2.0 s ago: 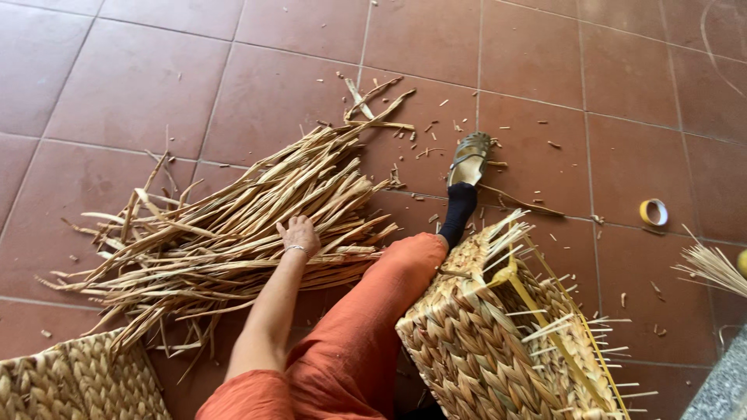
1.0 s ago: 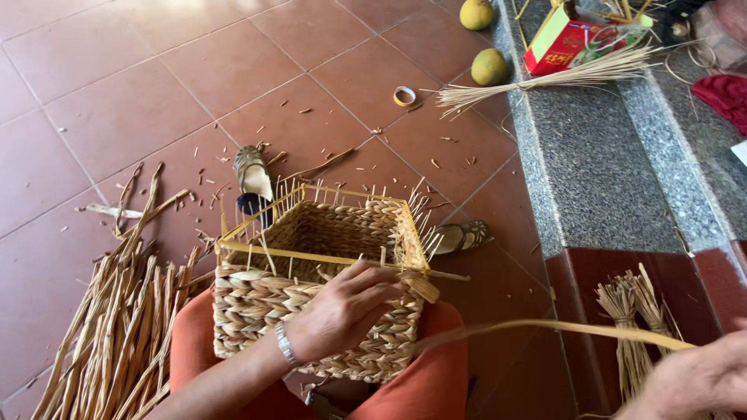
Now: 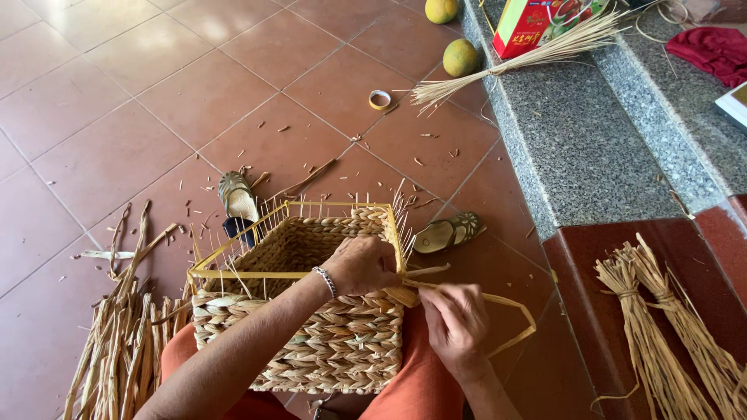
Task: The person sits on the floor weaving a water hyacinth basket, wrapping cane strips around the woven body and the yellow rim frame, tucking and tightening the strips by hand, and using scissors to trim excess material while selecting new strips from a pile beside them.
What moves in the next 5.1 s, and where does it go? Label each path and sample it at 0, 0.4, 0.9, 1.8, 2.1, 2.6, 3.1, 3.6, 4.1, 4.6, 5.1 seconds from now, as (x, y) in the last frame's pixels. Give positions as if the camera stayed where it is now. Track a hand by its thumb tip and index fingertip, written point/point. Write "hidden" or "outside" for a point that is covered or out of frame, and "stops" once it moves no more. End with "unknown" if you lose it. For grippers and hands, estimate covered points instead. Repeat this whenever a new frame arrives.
woven water hyacinth basket with yellow rim frame: (301, 297) (298, 298) (295, 297) (360, 290) (381, 290) (399, 293) (407, 290) stops
dried water hyacinth strip: (502, 301) (497, 314) (450, 278) (382, 227) (376, 246) (364, 270) (388, 273) (389, 271) (387, 271) (381, 280) (394, 280)
left hand: (399, 281)/(389, 274) (396, 280)/(396, 281) (401, 283)/(388, 283) (295, 217)/(290, 229) (275, 244)/(276, 248) (268, 273)/(268, 266) (275, 275)/(282, 266) (285, 278)/(281, 267) (276, 282)/(272, 278) (283, 266)/(283, 249) (291, 282)/(302, 265)
right hand: (419, 296)/(421, 283) (426, 305)/(432, 295) (408, 275)/(408, 278) (473, 246)/(477, 249) (474, 251)/(481, 254) (453, 266)/(468, 258) (328, 274)/(328, 268) (319, 263)/(324, 261) (307, 273)/(321, 272) (305, 298)/(312, 284) (312, 281)/(311, 269)

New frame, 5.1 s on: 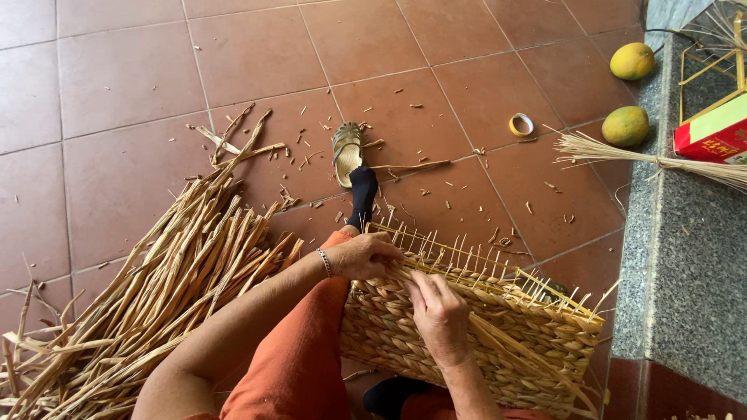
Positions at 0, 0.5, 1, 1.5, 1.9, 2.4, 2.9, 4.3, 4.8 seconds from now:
dried water hyacinth strip: (490, 333) (494, 334) (490, 326) (449, 304) (475, 309) (442, 304) (490, 307) (509, 325) (468, 307)
left hand: (383, 271)/(400, 260) (402, 271)/(402, 255) (390, 269)/(392, 263) (398, 253)/(399, 256) (395, 260)/(397, 257) (395, 267)/(407, 245) (411, 270)/(412, 263) (403, 276)/(406, 272) (413, 255)/(413, 251)
right hand: (409, 285)/(414, 274) (416, 265)/(424, 265) (414, 270)/(423, 284) (450, 308)/(463, 314) (540, 335)/(557, 339) (446, 314)/(455, 311) (434, 292)/(443, 288) (433, 275)/(450, 283) (477, 311)/(495, 332)

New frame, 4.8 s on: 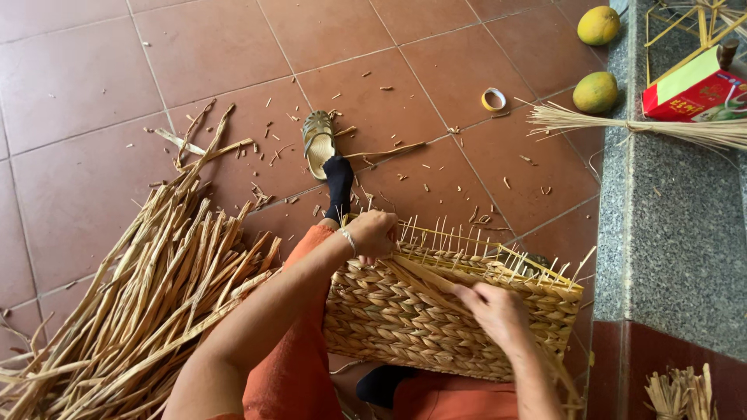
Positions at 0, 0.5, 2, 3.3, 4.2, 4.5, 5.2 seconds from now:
dried water hyacinth strip: (449, 289) (470, 294) (506, 313) (506, 320) (519, 319) (519, 315) (491, 302)
left hand: (391, 244)/(391, 239) (392, 250)/(389, 239) (401, 278)/(407, 261) (402, 254)/(418, 235) (419, 270)/(426, 254) (405, 275)/(424, 255) (417, 250)/(415, 243)
right hand: (459, 292)/(478, 311) (550, 334)/(569, 347) (429, 261)/(434, 259) (430, 289)/(442, 275) (442, 260)/(453, 259) (431, 260)/(449, 264) (510, 311)/(530, 326)

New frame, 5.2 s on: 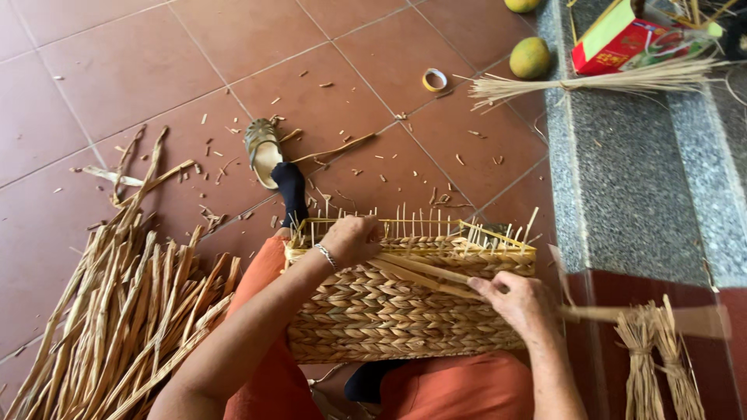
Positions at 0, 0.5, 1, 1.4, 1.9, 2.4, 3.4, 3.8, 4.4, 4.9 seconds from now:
dried water hyacinth strip: (455, 280) (471, 280) (422, 275) (420, 283) (408, 277) (411, 273) (421, 258) (421, 256) (419, 275) (448, 298)
left hand: (376, 243)/(373, 237) (375, 246)/(380, 238) (382, 257)/(392, 245) (393, 268)/(395, 250) (387, 262)/(381, 257) (388, 244)/(389, 220) (402, 275)/(400, 261) (406, 261)/(401, 253) (404, 245)/(400, 240) (407, 257)/(398, 242)
right hand: (475, 285)/(496, 296) (544, 295)/(569, 286) (422, 281)/(427, 274) (420, 249)/(428, 249) (407, 254)/(419, 254) (417, 284)/(423, 262) (431, 247)/(436, 246) (430, 252)/(436, 250) (421, 268)/(432, 273) (472, 324)/(479, 315)

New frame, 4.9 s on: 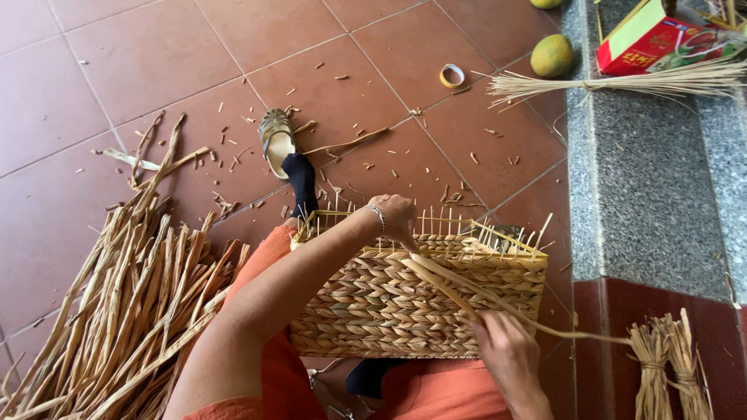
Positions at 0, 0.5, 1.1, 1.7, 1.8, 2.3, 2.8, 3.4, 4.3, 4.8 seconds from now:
dried water hyacinth strip: (453, 296) (482, 352) (420, 265) (428, 257) (409, 320) (392, 254) (400, 224) (453, 265) (487, 254) (452, 251)
left hand: (413, 253)/(405, 238) (412, 256)/(405, 253) (410, 231)/(402, 244) (401, 264)/(410, 266) (403, 257)/(407, 261) (373, 196)/(370, 186) (408, 246)/(400, 254) (445, 255)/(446, 253) (438, 257)/(429, 253) (439, 254)/(426, 249)
right hand: (477, 325)/(484, 316) (510, 330)/(515, 325) (420, 277)/(423, 267) (418, 274)/(424, 262) (420, 275)/(430, 263) (423, 277)/(430, 265) (417, 276)/(420, 263) (423, 292)/(424, 295) (451, 288)/(453, 286) (447, 287)/(452, 287)

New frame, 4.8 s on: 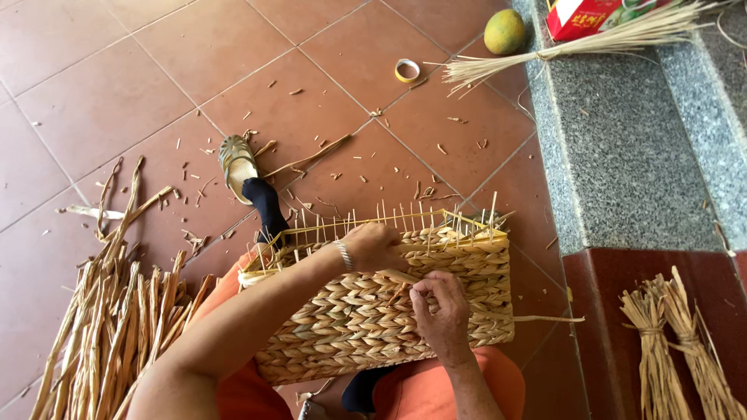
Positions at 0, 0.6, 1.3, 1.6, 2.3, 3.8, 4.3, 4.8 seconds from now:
woven water hyacinth basket with yellow rim frame: (379, 301) (379, 302) (380, 297) (376, 289) (378, 289) (380, 282) stops
dried water hyacinth strip: (432, 247) (416, 255) (450, 251) (494, 253) (489, 237) (514, 221) (513, 225) (512, 229)
left hand: (405, 257)/(393, 254) (346, 260)/(340, 223) (339, 257)/(319, 255) (323, 237)/(316, 219) (266, 206)/(271, 199) (389, 269)/(394, 251) (393, 264)/(389, 258) (392, 258)/(388, 256)
right hand: (416, 290)/(420, 290) (407, 260)/(413, 261) (483, 260)/(491, 265) (596, 288)/(611, 289) (487, 412)/(494, 405) (467, 313)/(477, 272) (461, 298)/(465, 262) (459, 299)/(467, 261)

